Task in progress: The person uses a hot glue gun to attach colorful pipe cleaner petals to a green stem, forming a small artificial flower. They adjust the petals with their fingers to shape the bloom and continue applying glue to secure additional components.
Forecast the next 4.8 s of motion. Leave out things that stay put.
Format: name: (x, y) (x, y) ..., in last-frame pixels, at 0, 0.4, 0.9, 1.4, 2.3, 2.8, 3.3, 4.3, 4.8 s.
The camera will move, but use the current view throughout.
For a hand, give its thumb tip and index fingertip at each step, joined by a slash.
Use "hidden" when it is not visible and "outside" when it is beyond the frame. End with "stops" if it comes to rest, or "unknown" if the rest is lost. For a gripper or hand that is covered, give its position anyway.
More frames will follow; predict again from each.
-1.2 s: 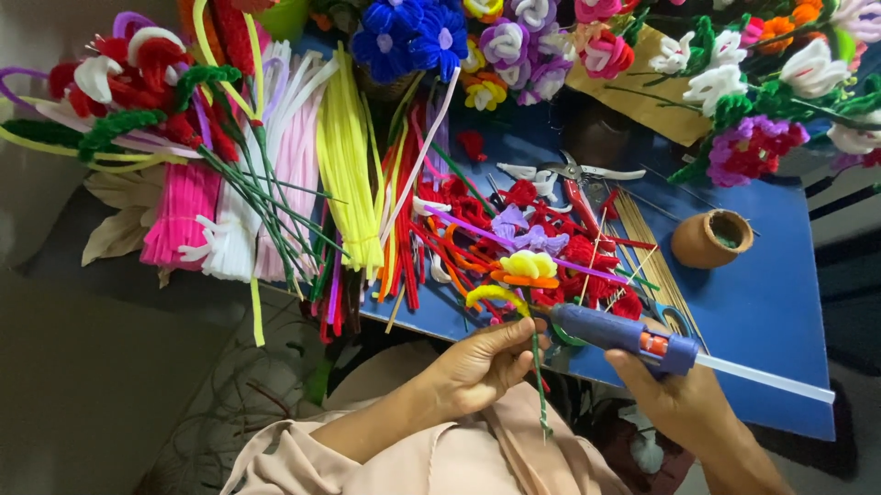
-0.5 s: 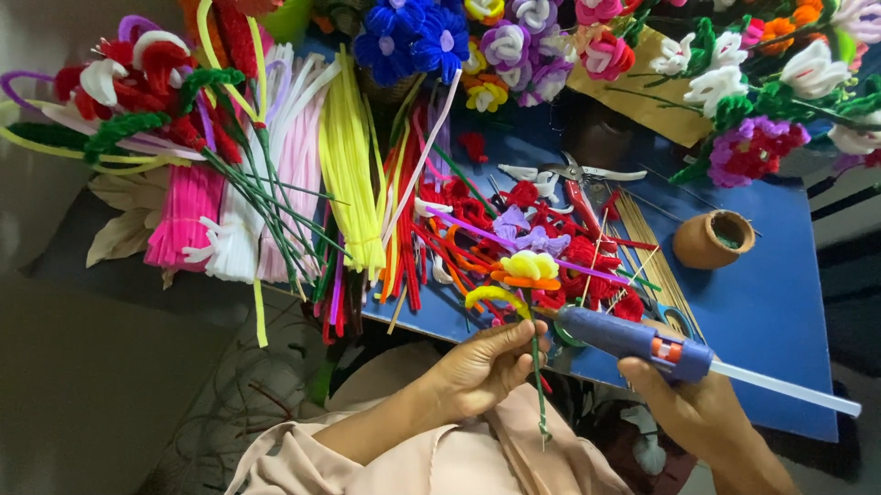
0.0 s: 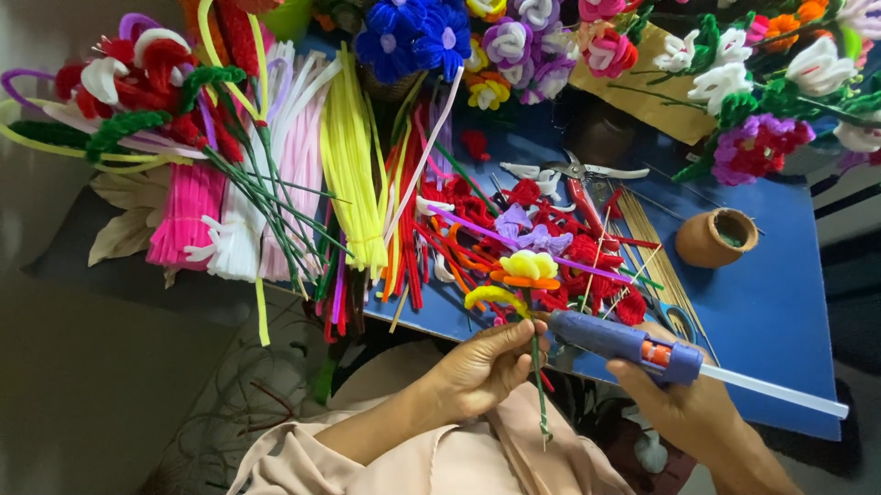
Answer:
blue hot glue gun: (628, 344) (631, 346) (625, 339) (625, 344) (661, 344) (646, 361) stops
yellow and orange pipe cleaner flower on green stem: (530, 301) (528, 301) (528, 301) (528, 302) (531, 324) stops
left hand: (528, 327)/(541, 328) (526, 326)/(540, 327) (525, 326)/(538, 327) (525, 326)/(538, 330) (529, 344)/(546, 351) (531, 350)/(544, 355) (532, 356)/(541, 357) stops
right hand: (612, 360)/(619, 361) (617, 368)/(621, 362) (614, 355)/(618, 357) (609, 361)/(614, 354) (658, 361)/(664, 394) (637, 376)/(637, 390) (636, 378)/(635, 388) (623, 382)/(627, 384) (636, 377)/(634, 382)

